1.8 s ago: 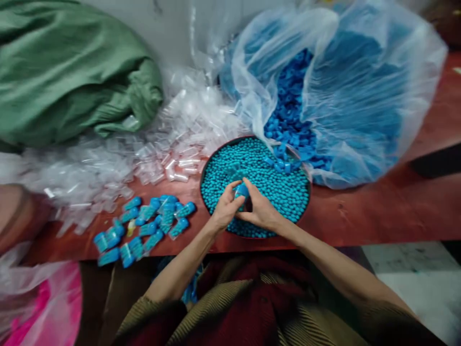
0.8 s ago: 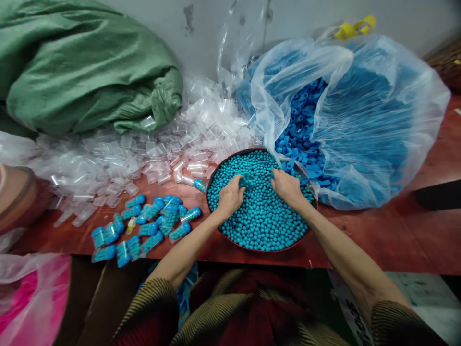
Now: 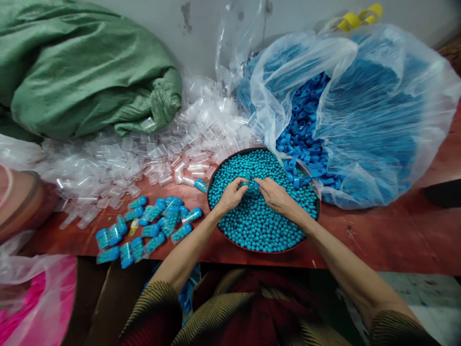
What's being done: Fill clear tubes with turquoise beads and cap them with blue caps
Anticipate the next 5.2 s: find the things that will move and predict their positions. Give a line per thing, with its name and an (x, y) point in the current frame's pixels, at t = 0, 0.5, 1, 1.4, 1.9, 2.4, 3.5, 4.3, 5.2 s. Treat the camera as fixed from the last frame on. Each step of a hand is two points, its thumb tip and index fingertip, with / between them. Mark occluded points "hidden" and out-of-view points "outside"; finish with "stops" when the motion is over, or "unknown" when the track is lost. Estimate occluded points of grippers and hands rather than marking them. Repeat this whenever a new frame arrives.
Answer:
clear tube of turquoise beads: (250, 188) (250, 192) (249, 197) (249, 200) (248, 201) (247, 201) hidden (187, 192) (187, 192)
clear tube of turquoise beads: hidden hidden (244, 179) (244, 179) (244, 179) (244, 179) (244, 179) (246, 183) (250, 189)
blue cap: (254, 184) (251, 186) (251, 192) (250, 197) (247, 194) (247, 194) hidden hidden hidden
blue cap: hidden hidden hidden hidden hidden hidden hidden (265, 192) (251, 185)
left hand: (247, 187)/(249, 184) (253, 193)/(252, 183) (253, 197)/(254, 188) (253, 201)/(250, 193) (251, 201)/(249, 188) (251, 202)/(248, 187) (200, 193)/(201, 185) (253, 186)/(251, 178) (253, 192)/(254, 183)
right hand: (259, 188)/(252, 182) (256, 189)/(251, 188) (257, 197)/(249, 199) (258, 198)/(254, 190) (241, 222)/(244, 188) (242, 213)/(248, 186) (285, 183)/(287, 181) (265, 196)/(269, 194) (259, 185)/(258, 186)

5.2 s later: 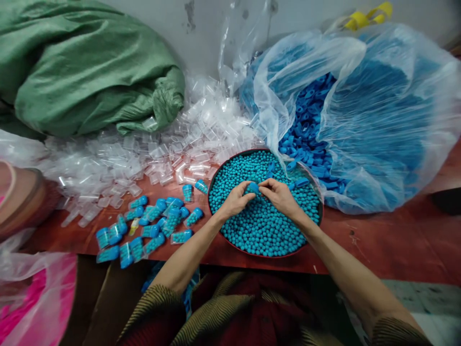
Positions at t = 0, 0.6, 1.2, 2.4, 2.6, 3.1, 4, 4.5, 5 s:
clear tube of turquoise beads: (251, 191) (251, 195) (249, 197) (245, 204) (200, 198) (189, 210) stops
clear tube of turquoise beads: hidden hidden hidden (253, 181) (253, 181) (249, 181) (253, 188) (251, 191) (252, 195)
blue cap: (253, 187) (253, 192) (250, 194) (245, 199) hidden hidden hidden hidden hidden
blue cap: (271, 170) (271, 170) (271, 170) (271, 170) (271, 170) (269, 172) (257, 185) (253, 186) (254, 191)
left hand: (254, 195)/(255, 185) (256, 200)/(255, 182) (254, 200)/(252, 190) (245, 205)/(247, 196) (206, 201)/(207, 192) (249, 183)/(247, 175) (253, 190)/(254, 186) (256, 193)/(255, 178) (256, 196)/(257, 186)
right hand: (261, 187)/(259, 189) (261, 195)/(256, 198) (265, 197)/(259, 185) (237, 221)/(245, 195) (259, 202)/(255, 192) (265, 169)/(270, 167) (262, 186)/(254, 180) (259, 187)/(252, 186) (259, 196)/(250, 193)

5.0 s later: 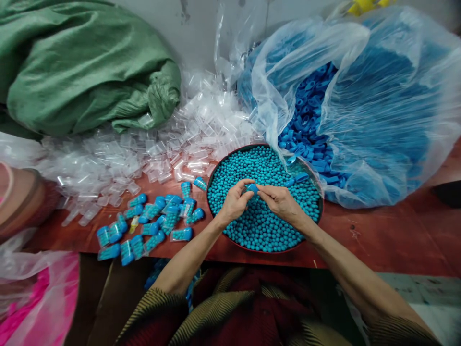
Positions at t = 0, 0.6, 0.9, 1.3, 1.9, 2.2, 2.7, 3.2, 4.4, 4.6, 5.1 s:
bead-filled tube with blue cap: (200, 184) (200, 184) (200, 184) (200, 184) (200, 184) (200, 184) (200, 184) (188, 194) hidden hidden hidden
clear tube of turquoise beads: (186, 189) (186, 189) (186, 189) (186, 189) (186, 189) (186, 189) (186, 189) (175, 196) hidden hidden hidden
clear tube of turquoise beads: (250, 191) (250, 193) (251, 196) (251, 200) (245, 201) (241, 207) (168, 206) hidden hidden hidden hidden
blue cap: (252, 187) (251, 190) (250, 189) (251, 193) (244, 194) (239, 199) hidden hidden hidden hidden hidden
bead-filled tube with blue cap: (181, 235) (181, 235) (181, 235) (181, 235) (181, 235) (181, 235) (181, 235) (175, 252) hidden hidden hidden
left hand: (254, 192)/(255, 182) (254, 195)/(250, 181) (254, 195)/(251, 180) (255, 198)/(254, 186) (250, 196)/(247, 186) (245, 201)/(244, 195) (178, 204)/(174, 195) (199, 206)/(199, 193) (381, 271)/(380, 265) (416, 273)/(421, 256) (444, 264)/outside
right hand: (258, 192)/(249, 189) (257, 190)/(253, 176) (241, 218)/(248, 178) (243, 209)/(248, 182) (241, 216)/(246, 181) (235, 217)/(240, 188) (244, 211)/(241, 193) (247, 212)/(242, 205) (404, 277)/(402, 273) (413, 291)/(407, 291) (391, 289)/(388, 291)

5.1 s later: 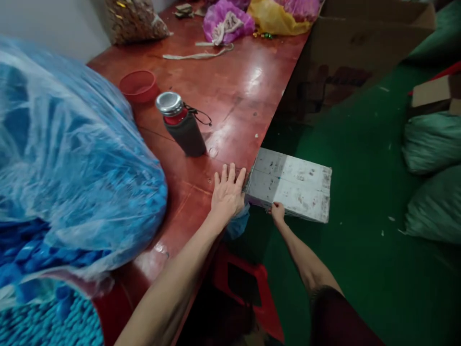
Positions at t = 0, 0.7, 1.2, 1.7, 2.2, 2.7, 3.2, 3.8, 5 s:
left hand: (243, 193)/(244, 169) (250, 170)/(250, 147) (251, 172)/(251, 147) (250, 173)/(250, 147) (251, 171)/(248, 147) (254, 172)/(251, 155) outside outside unknown
right hand: (270, 201)/(272, 200) (276, 183)/(278, 178) (279, 178)/(278, 179) (278, 175)/(276, 178) (264, 160)/(262, 158) unknown

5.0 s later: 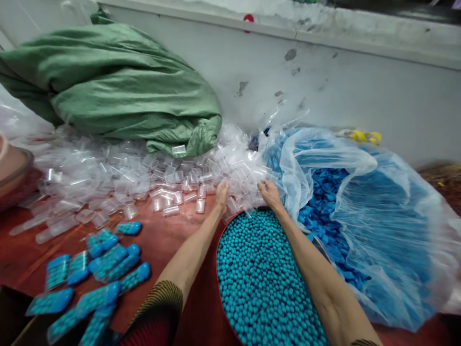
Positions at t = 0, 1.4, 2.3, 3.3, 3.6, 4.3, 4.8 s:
bunch of empty clear tubes: (243, 192) (257, 224) stops
clear plastic tube: hidden (277, 268) (286, 267) (287, 267) (285, 272) (257, 278) (265, 258)
clear plastic tube: hidden (261, 244) (268, 263) (270, 261) (275, 269) hidden hidden
right hand: (258, 183)/(259, 181) (285, 278)/(278, 266) (296, 268)/(291, 258) (296, 270)/(296, 264) (291, 282)/(291, 279) (261, 247)/(258, 239) (270, 264)/(260, 254)

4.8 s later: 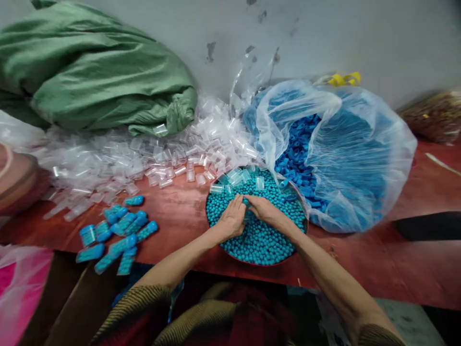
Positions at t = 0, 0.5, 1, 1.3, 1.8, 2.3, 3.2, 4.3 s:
clear plastic tube: (259, 183) (256, 177) (253, 220) (251, 217) (252, 217) hidden hidden hidden
left hand: (241, 223)/(247, 211) (244, 226)/(247, 216) (246, 232)/(252, 214) (246, 226)/(252, 206) (250, 230)/(251, 201) unknown
right hand: (250, 207)/(242, 202) (254, 181)/(258, 174) (249, 206)/(251, 216) (252, 208)/(253, 217) (254, 209)/(248, 210) (246, 203)/(249, 189) (244, 200)/(240, 194) (267, 203)/(262, 199)

